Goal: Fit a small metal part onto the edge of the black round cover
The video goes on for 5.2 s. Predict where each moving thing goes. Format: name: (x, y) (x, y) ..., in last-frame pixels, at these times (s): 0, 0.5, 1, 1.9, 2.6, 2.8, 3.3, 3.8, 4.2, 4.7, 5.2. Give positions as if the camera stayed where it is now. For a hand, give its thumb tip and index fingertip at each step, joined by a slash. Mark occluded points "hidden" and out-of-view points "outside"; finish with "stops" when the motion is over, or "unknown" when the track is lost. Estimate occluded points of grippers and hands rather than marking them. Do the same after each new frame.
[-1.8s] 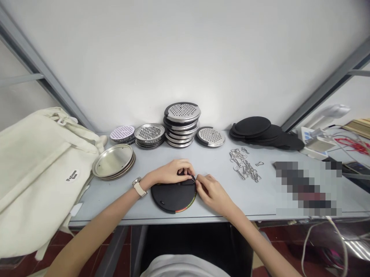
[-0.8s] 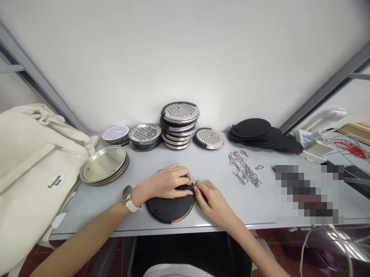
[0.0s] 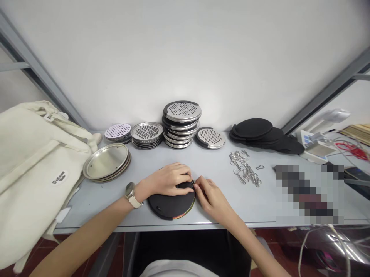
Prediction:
left hand: (193, 190)/(192, 183) (192, 190)/(194, 181) (192, 190)/(197, 178) (194, 191)/(202, 179) (192, 190)/(200, 176) (192, 190)/(199, 175) (193, 190)/(199, 176) stops

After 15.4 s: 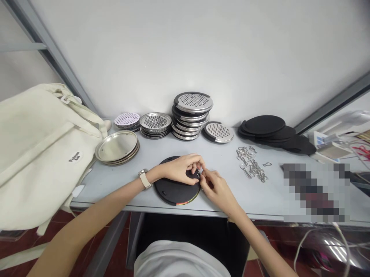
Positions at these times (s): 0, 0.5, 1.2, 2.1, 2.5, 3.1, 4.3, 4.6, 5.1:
left hand: (196, 181)/(205, 171) (196, 180)/(204, 174) (196, 181)/(205, 174) (193, 178)/(201, 168) (196, 182)/(204, 173) (196, 182)/(201, 178) stops
right hand: (201, 177)/(202, 184) (201, 178)/(204, 186) (201, 178)/(202, 186) (203, 176)/(208, 186) (202, 177)/(205, 186) (202, 179)/(209, 188) (203, 182)/(205, 190) (203, 183)/(205, 192) (203, 184)/(206, 194)

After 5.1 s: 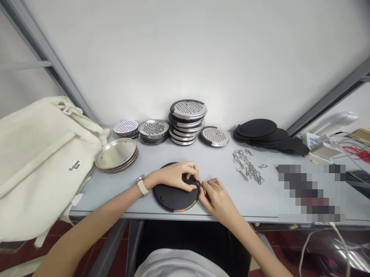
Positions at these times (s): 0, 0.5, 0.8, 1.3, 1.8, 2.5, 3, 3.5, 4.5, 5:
left hand: (193, 189)/(198, 185) (192, 188)/(198, 184) (194, 189)/(197, 184) (196, 188)/(198, 183) (197, 188)/(198, 183) (196, 181)/(197, 178) (199, 188)/(203, 176) (198, 185)/(200, 181) stops

